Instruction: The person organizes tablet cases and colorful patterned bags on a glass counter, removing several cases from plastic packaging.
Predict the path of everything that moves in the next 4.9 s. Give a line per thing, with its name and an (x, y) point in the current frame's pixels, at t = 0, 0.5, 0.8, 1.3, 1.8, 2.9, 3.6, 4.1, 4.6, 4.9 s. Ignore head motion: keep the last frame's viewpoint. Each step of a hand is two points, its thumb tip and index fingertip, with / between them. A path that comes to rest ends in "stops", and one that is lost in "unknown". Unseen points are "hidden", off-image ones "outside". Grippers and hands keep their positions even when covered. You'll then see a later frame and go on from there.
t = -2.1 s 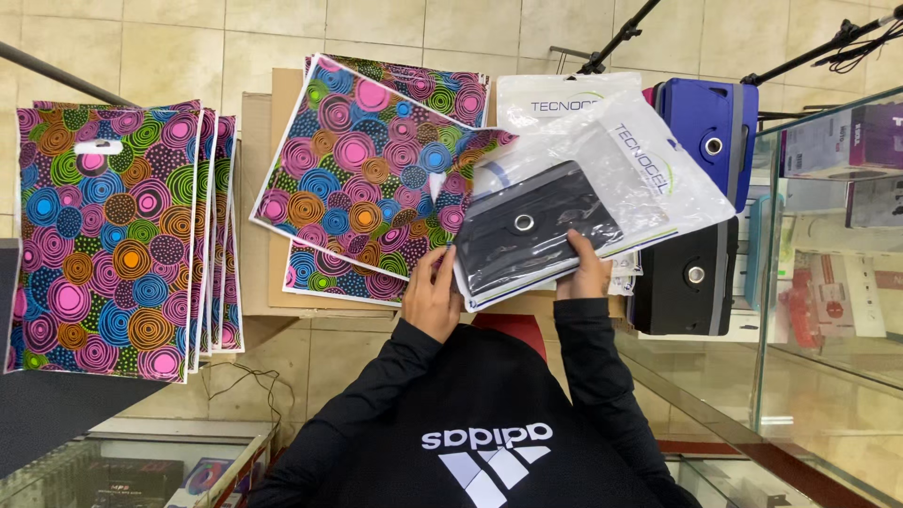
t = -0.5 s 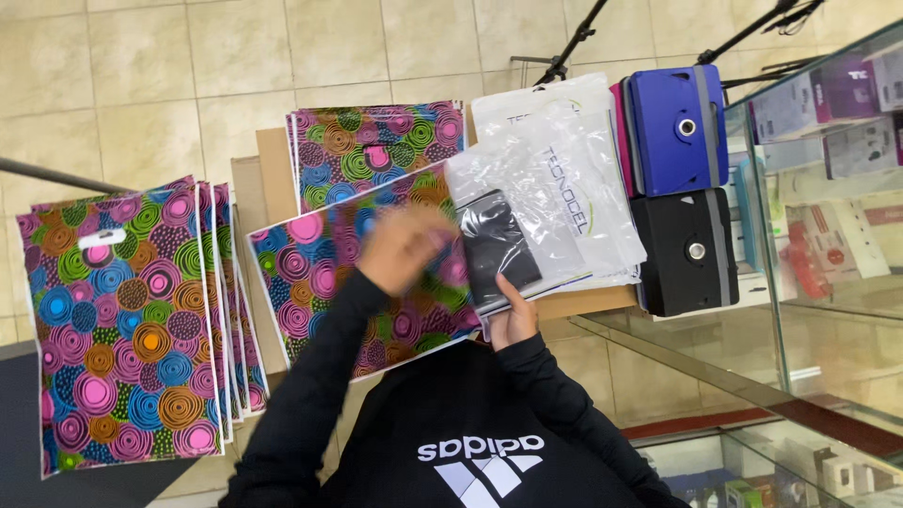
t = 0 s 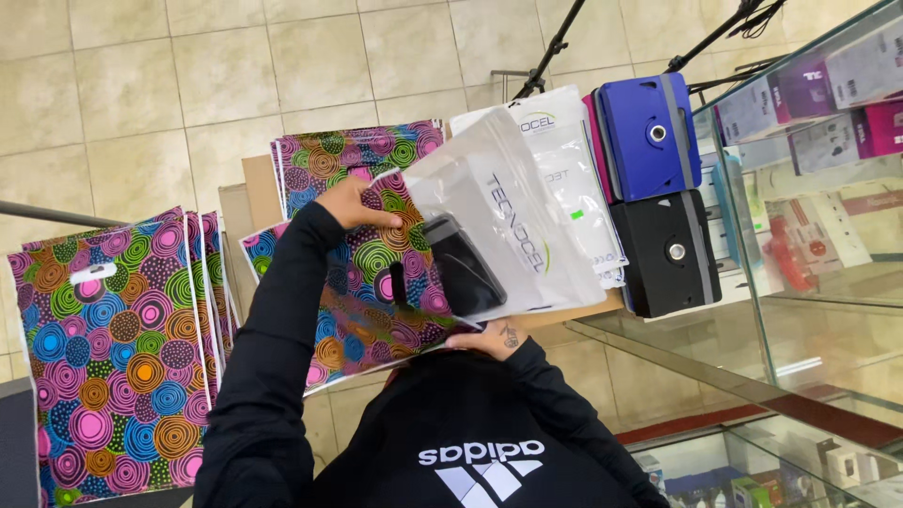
black tablet case in clear Tecnocel pouch: (487, 237) (432, 240) hidden hidden hidden hidden hidden hidden hidden hidden
colorful patterned bag: (370, 289) (415, 273) (367, 344) outside outside outside outside (280, 382) stops
left hand: (389, 224)/(371, 217) (335, 268)/(302, 259) (235, 385)/(216, 387) outside outside (218, 394)/(148, 369) (230, 394)/(156, 365) (201, 398)/(144, 368) unknown
right hand: (473, 346)/(448, 311) (565, 241)/(583, 179) (538, 196)/(560, 136) (220, 447)/(214, 461) (171, 216)/(171, 211) (199, 220)/(193, 206) (334, 287)/(337, 279) (511, 386)/(516, 386) (582, 377)/(581, 379) (617, 387)/(615, 386)

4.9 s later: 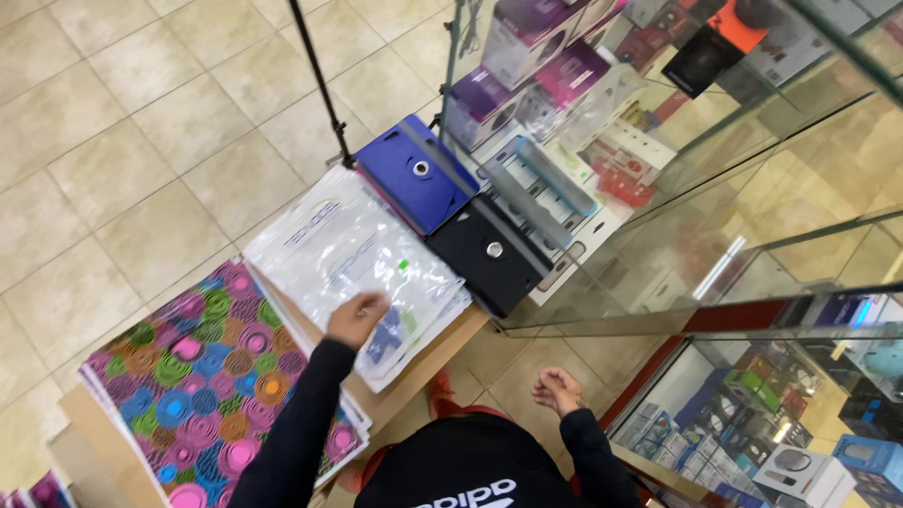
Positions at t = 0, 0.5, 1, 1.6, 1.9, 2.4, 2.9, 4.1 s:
blue tablet case: (418, 172) (412, 177) (428, 257) (456, 293) (473, 255) (473, 245) (452, 263) (329, 372)
clear Tecnocel pouch: (353, 268) (353, 268) (353, 268) (353, 268) (358, 269) (304, 329) (218, 352) (160, 342)
left hand: (391, 304)/(382, 295) (411, 208)/(385, 211) (384, 276)/(392, 254) (413, 328)/(401, 314) (414, 344)/(414, 332) (251, 406)/(259, 401) (337, 310)/(294, 300) (265, 374)/(251, 359)
right hand: (538, 371)/(538, 370) (569, 361)/(567, 363) (561, 317)/(546, 314) (521, 291)/(512, 286) (525, 282)/(519, 277) (520, 277)/(520, 270) (501, 289)/(501, 281) (388, 379)/(381, 344)

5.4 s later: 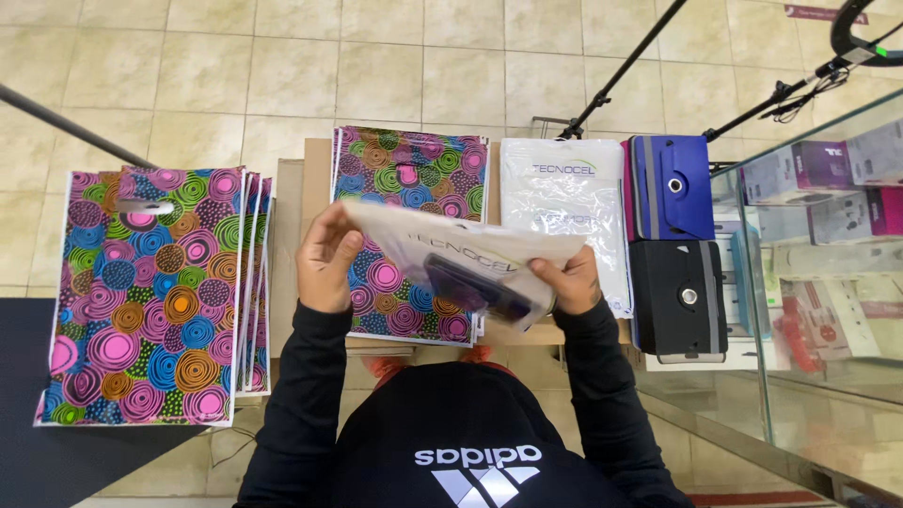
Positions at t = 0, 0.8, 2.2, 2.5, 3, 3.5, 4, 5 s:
blue tablet case: (477, 286) (430, 293) hidden hidden hidden hidden hidden hidden
clear Tecnocel pouch: (459, 261) (472, 271) (463, 293) (473, 306) (472, 317) (477, 309) (465, 313) (463, 301)
left hand: (364, 234)/(351, 200) (422, 275)/(417, 272) (439, 307)/(426, 306) (447, 327)/(431, 322) (463, 327)/(450, 327) (471, 327)/(454, 321) (465, 334)/(446, 320) (436, 306)/(433, 307)
right hand: (520, 262)/(527, 252) (434, 286)/(437, 253) (441, 304)/(452, 289) (474, 315)/(480, 306) (472, 324)/(484, 316) (483, 310)/(489, 307) (463, 316)/(455, 298) (486, 303)/(474, 267)

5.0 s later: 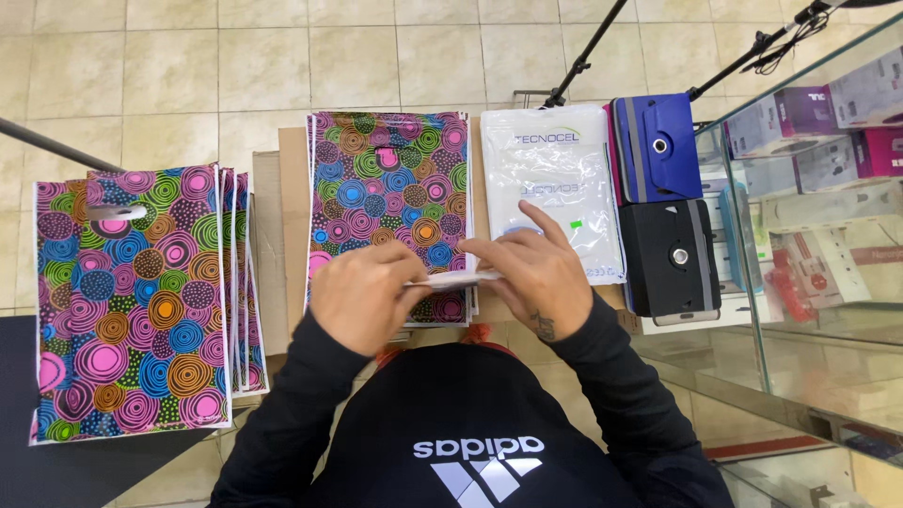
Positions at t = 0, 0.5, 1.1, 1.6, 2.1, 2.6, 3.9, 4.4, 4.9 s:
blue tablet case: hidden hidden hidden hidden hidden (517, 253) (662, 248) (632, 253) (608, 259)
clear Tecnocel pouch: (451, 279) (474, 272) (489, 268) (496, 267) (493, 265) (534, 185) (738, 213) (708, 215) (678, 225)
left hand: (424, 287)/(421, 288) (457, 278)/(453, 271) (475, 277)/(470, 271) (481, 273)/(475, 269) (477, 273)/(470, 270) (517, 196)/(518, 182) (386, 272)/(381, 270) (472, 258)/(461, 249) (458, 257)/(462, 255)
right hand: (475, 279)/(459, 242) (487, 273)/(475, 225) (515, 259)/(505, 229) (511, 269)/(521, 228) (523, 272)/(548, 206) (542, 243)/(547, 240) (695, 294)/(734, 291) (671, 302)/(706, 297) (652, 290)/(684, 282)

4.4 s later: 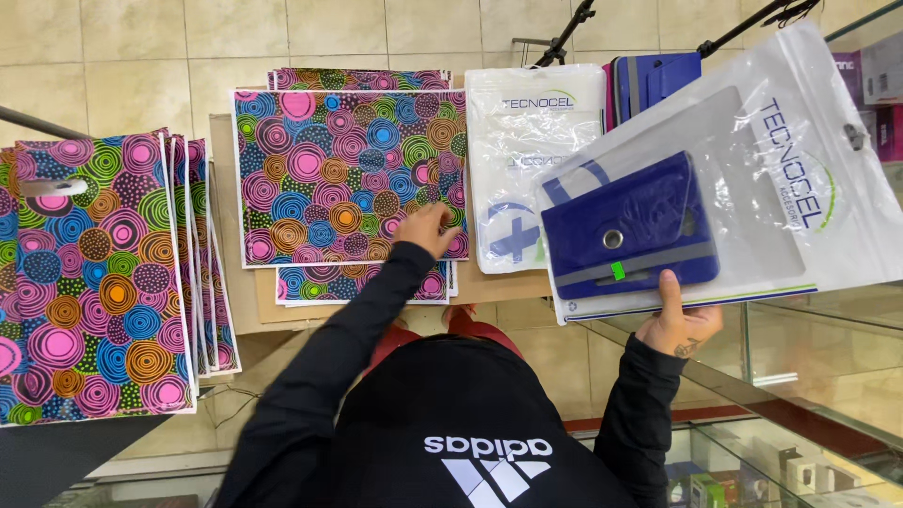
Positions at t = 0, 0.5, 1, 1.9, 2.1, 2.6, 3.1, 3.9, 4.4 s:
blue tablet case: (628, 229) (601, 237) (518, 224) (455, 229) (442, 221) hidden hidden hidden hidden
clear Tecnocel pouch: (713, 190) (679, 202) (555, 193) (500, 196) (476, 178) (406, 166) hidden hidden hidden
colorful patterned bag: (350, 176) (351, 177) (341, 188) (360, 264) (351, 259) (336, 238) outside (49, 308) outside
left hand: (459, 230)/(447, 220) (443, 230)/(447, 227) (424, 277)/(424, 243) (396, 176)/(383, 140) (383, 185)/(370, 172) (279, 181)/(257, 167) outside/(27, 466) outside (164, 332)/(90, 295)
right hand: (664, 282)/(701, 278) (645, 272)/(679, 264) (565, 213)/(587, 202) (476, 270)/(500, 245) (441, 289)/(464, 266) (549, 228)/(619, 165) (364, 264)/(387, 209) (182, 126)/(194, 122) (284, 118)/(292, 116)

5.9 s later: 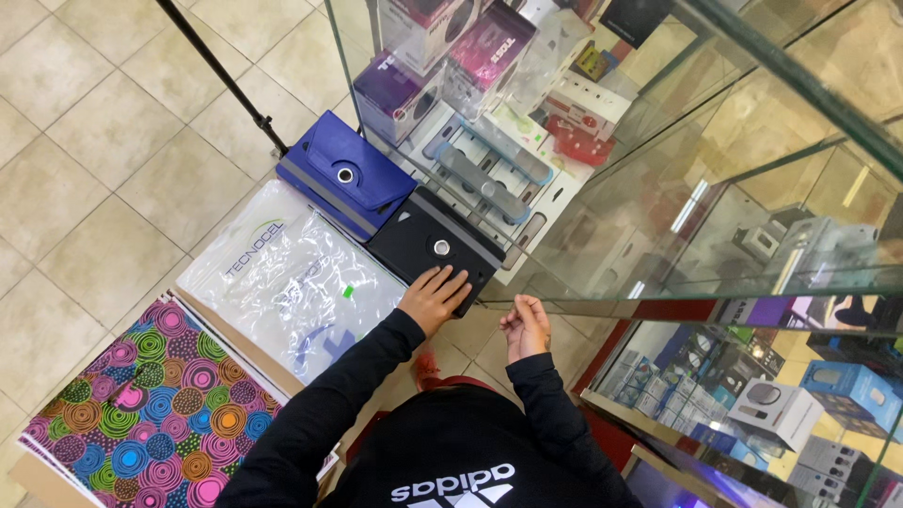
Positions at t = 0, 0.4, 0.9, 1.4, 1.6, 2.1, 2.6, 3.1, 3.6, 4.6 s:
black tablet case: (437, 250) (453, 235) (429, 287) (386, 249) (384, 259) (341, 292) (333, 334) (350, 332) (281, 377) (140, 490)
clear Tecnocel pouch: (293, 282) (293, 282) (293, 282) (308, 279) (293, 287) (234, 394) (219, 409) (204, 426) (208, 432) outside
left hand: (471, 309)/(474, 282) (476, 296)/(485, 278) (408, 355)/(403, 329) (378, 344)/(375, 339) (345, 360)/(350, 353) (154, 486)/(163, 477) (325, 315)/(293, 306) (299, 357)/(261, 341) (289, 416)/(250, 404) (222, 505)/(182, 494)
right hand: (516, 294)/(518, 298) (537, 275)/(528, 281) (483, 272)/(483, 260) (437, 257)/(430, 245) (434, 270)/(438, 259) (400, 292)/(408, 281) (399, 324)/(407, 293) (409, 325)/(417, 295) (346, 365)/(354, 314) (256, 472)/(259, 371)

